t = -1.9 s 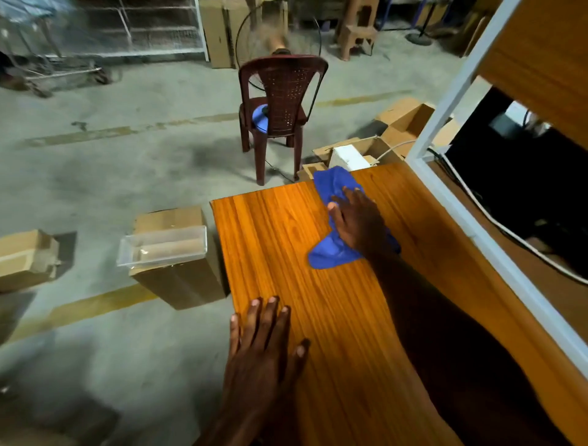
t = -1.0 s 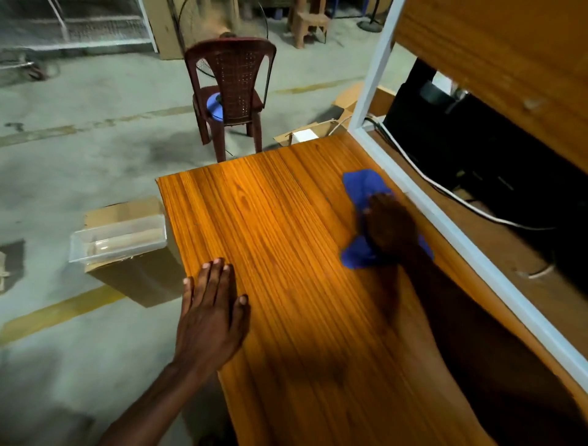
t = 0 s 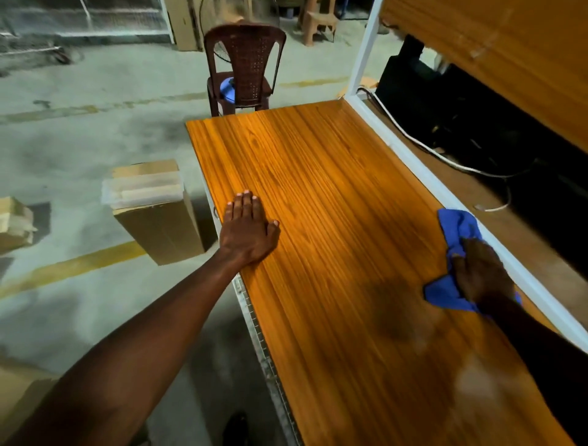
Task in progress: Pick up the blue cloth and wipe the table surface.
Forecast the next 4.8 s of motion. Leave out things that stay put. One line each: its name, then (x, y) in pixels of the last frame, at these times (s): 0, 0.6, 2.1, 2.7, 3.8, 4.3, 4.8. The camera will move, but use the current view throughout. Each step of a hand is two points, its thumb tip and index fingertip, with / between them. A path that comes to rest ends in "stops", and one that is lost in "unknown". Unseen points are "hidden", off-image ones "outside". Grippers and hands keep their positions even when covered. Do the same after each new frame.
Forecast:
blue cloth: (464, 262) (404, 349) outside outside outside hidden hidden
left hand: (274, 219)/(252, 195) (309, 265)/(283, 237) (388, 404)/(358, 348) outside/(412, 437) outside unknown
right hand: (458, 253)/(471, 248) (391, 340)/(391, 313) outside outside outside unknown

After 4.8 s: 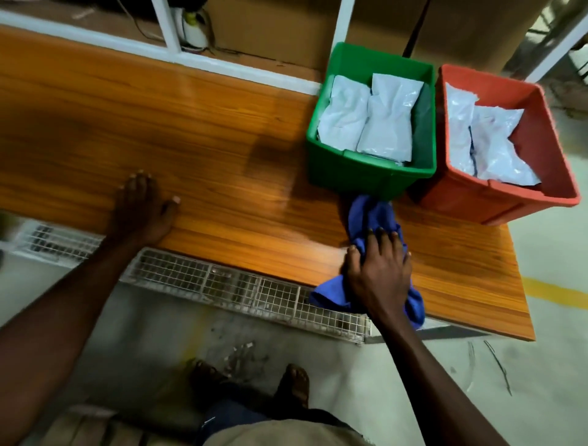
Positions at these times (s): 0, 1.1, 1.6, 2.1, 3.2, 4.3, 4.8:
blue cloth: (370, 262) (137, 200) (66, 185) outside outside outside outside
left hand: (174, 198)/(147, 174) (102, 187)/(91, 164) (27, 167)/(13, 145) outside outside outside outside
right hand: (356, 251)/(374, 235) (106, 195)/(137, 179) (38, 180)/(77, 158) outside outside outside outside

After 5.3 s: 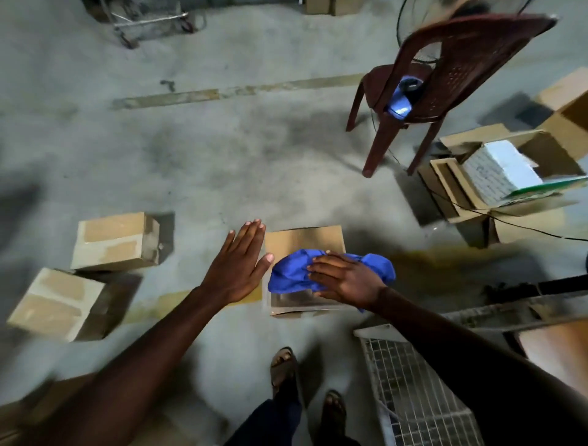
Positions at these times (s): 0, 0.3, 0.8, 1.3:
blue cloth: (326, 271) (314, 287) stops
left hand: (270, 253)/(261, 228) (274, 271)/(265, 247) (272, 276)/(264, 252) (274, 278)/(266, 254)
right hand: (314, 285)/(311, 269) (310, 299)/(303, 286) (308, 300)/(297, 288) (315, 296)/(305, 281)

